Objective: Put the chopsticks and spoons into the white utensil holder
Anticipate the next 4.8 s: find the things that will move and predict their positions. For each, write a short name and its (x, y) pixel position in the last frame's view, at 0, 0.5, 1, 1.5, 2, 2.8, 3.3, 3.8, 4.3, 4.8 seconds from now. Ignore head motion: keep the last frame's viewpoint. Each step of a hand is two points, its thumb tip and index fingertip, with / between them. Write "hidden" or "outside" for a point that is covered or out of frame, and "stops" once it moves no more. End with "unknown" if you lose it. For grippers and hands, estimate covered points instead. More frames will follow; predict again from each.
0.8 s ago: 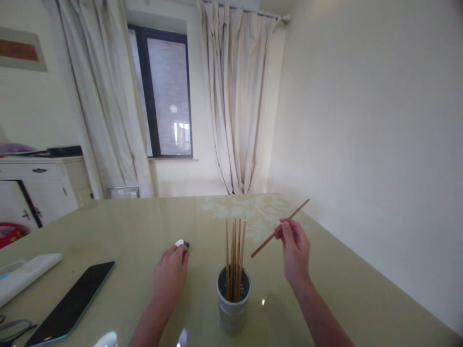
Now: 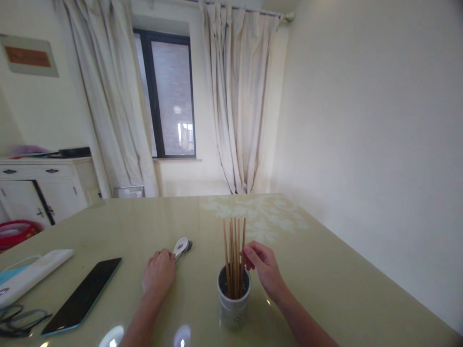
white utensil holder: (234, 297) (234, 297) (234, 297) (234, 297) (234, 297) (234, 297) (234, 297) (232, 292) (234, 282) (234, 286)
white ceramic spoon: (178, 250) (227, 250) (243, 257) (237, 281) stops
metal spoon with oval bowl: (173, 267) (173, 267) (173, 267) hidden hidden (198, 253) (246, 253) (247, 259) (229, 248) (229, 248)
long thin metal spoon with round bowl: hidden (175, 269) (175, 269) (175, 269) (175, 269) (175, 269) (175, 269) (175, 269) (175, 269) (184, 251)
left hand: (169, 254)/(170, 260) (212, 260)/(216, 258) (215, 251)/(225, 250) (198, 245)/(199, 248) (180, 249)/(178, 253) (198, 256)/(199, 250) (225, 271)/(225, 247) (236, 290)/(230, 250) (244, 295)/(232, 250) (181, 258)/(176, 260)
right hand: (244, 245)/(243, 259) (243, 263)/(243, 253) (257, 251)/(251, 249) (241, 265)/(240, 271) (243, 244)/(239, 253) (252, 266)/(242, 243) (272, 243)/(267, 241) (263, 245)/(259, 244) (249, 249)/(247, 256) (254, 239)/(253, 252)

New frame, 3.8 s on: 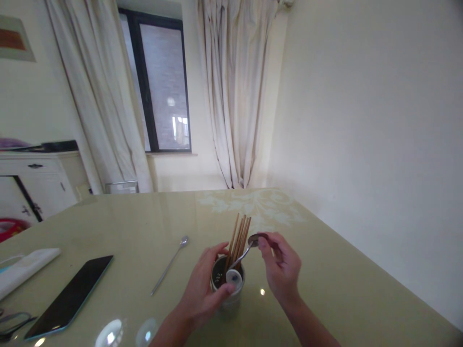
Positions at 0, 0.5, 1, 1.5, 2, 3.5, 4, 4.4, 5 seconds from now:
white utensil holder: (229, 287) (231, 277) (231, 281) (231, 281) (231, 281) (241, 248) (274, 229) stops
metal spoon with oval bowl: (244, 254) (269, 208) stops
long thin metal spoon with round bowl: (171, 264) (171, 264) (180, 246) (197, 237) (233, 257) (272, 205) stops
left hand: (233, 284)/(227, 245) (242, 288)/(229, 244) (177, 253)/(172, 255) (194, 241)/(197, 239) (215, 267)/(227, 260) (223, 270)/(221, 252) (218, 260)/(219, 256) (223, 272)/(222, 278) (220, 273)/(224, 281)
right hand: (261, 239)/(256, 237) (247, 243)/(244, 250) (251, 233)/(250, 246) (252, 247)/(246, 249) (245, 254)/(242, 250) (233, 253)/(240, 235) (266, 227)/(278, 220) (241, 245)/(245, 232) (219, 277)/(209, 263)

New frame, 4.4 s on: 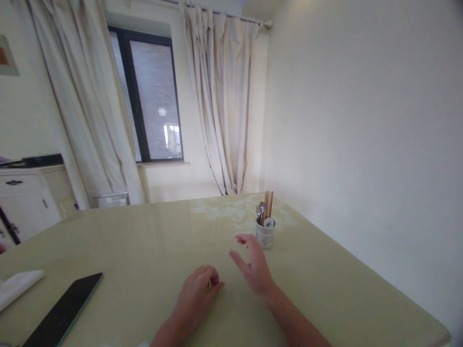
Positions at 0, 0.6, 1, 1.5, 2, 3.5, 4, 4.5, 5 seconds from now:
white utensil holder: (265, 234) (265, 234) (265, 234) (265, 234) (236, 253) hidden (212, 305) (212, 300) (213, 296)
bundle of wooden chopsticks: (268, 206) (268, 206) (268, 206) (268, 206) (268, 206) (211, 258) (219, 260) (172, 227) (165, 258)
left hand: (217, 280)/(217, 286) (214, 281)/(219, 289) (218, 271)/(219, 270) (215, 268)/(217, 270) (221, 269)/(213, 250) (220, 237)/(221, 238) (229, 255)/(231, 258) (166, 205)/(173, 204) (176, 234)/(173, 233)
right hand: (234, 251)/(237, 238) (212, 285)/(203, 271) (236, 249)/(229, 245) (258, 231)/(274, 222) (231, 257)/(241, 231) unknown

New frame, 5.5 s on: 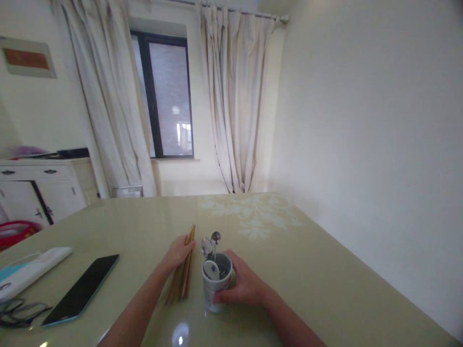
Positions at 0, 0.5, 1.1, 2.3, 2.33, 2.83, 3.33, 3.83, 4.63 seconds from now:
metal spoon with oval bowl: (207, 249) (207, 249) (206, 242) (170, 255) stops
long thin metal spoon with round bowl: (216, 247) (216, 247) (216, 247) (216, 247) (219, 250) (163, 242) (168, 243) (166, 261) (181, 250)
left hand: (197, 241)/(194, 246) (198, 239)/(192, 230) (212, 247)/(213, 248) (217, 233)/(219, 236) (222, 233)/(222, 237) (170, 214)/(172, 218) (172, 243)/(174, 242) (179, 246)/(180, 250) (195, 240)/(196, 246)

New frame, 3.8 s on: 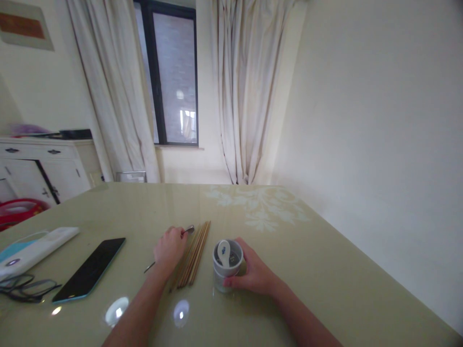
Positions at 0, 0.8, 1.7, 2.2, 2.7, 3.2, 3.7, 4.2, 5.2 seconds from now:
white utensil holder: (227, 267) (226, 268) (226, 268) (228, 267) (230, 263) (234, 259) (240, 254) (238, 257) (217, 245)
white ceramic spoon: (224, 253) (224, 253) (195, 233) (163, 228) (174, 234) (184, 233) (180, 238) stops
long thin metal spoon with round bowl: (172, 247) (187, 238) (180, 248) (176, 254) stops
bundle of wooden chopsticks: (193, 255) (193, 255) (193, 255) (193, 255) (193, 255) (193, 255) (202, 245) (204, 244) (205, 248)
left hand: (185, 233)/(185, 237) (201, 229)/(201, 234) (187, 215)/(187, 218) (164, 226)/(165, 220) (171, 231)/(171, 232) (184, 232)/(185, 227) (199, 249)/(207, 248) (202, 245)/(206, 246) (197, 239)/(205, 233)
right hand: (224, 289)/(224, 251) (222, 291)/(223, 253) (223, 291)/(223, 253) (224, 289)/(225, 250) (226, 285)/(228, 243) (232, 281)/(232, 239) (238, 273)/(238, 236) (243, 280)/(237, 237) (248, 234)/(249, 231)

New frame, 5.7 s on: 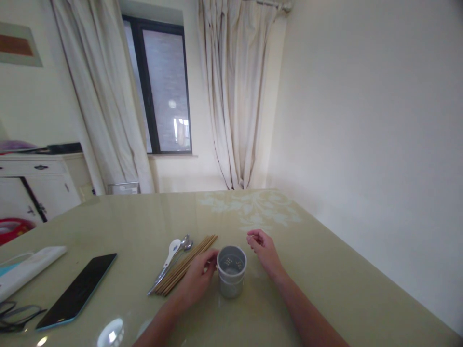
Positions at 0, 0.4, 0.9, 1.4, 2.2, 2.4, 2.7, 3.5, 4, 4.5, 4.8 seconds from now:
dark wooden chopstick: hidden hidden (205, 253) (207, 240) (269, 227) (255, 239) (244, 245) (236, 246) stops
light wooden chopstick: hidden hidden hidden hidden hidden hidden hidden (226, 246) (275, 223) (255, 238) (246, 242)
left hand: (218, 261)/(226, 259) (200, 255)/(204, 253) (199, 259)/(200, 262) (201, 246)/(203, 252) (197, 246)/(201, 245) (194, 255)/(197, 256) (194, 257)/(196, 261) (217, 255)/(223, 251) (199, 249)/(205, 246) (193, 256)/(194, 259) (194, 259)/(196, 263)
right hand: (247, 236)/(247, 236) (246, 238)/(246, 237) (244, 238)/(244, 238) (244, 235)/(240, 236) (278, 222)/(273, 224) (260, 227)/(256, 229) (244, 235)/(241, 244) (234, 240)/(231, 248) (282, 217)/(279, 220) (260, 225)/(256, 218) (245, 234)/(246, 236)

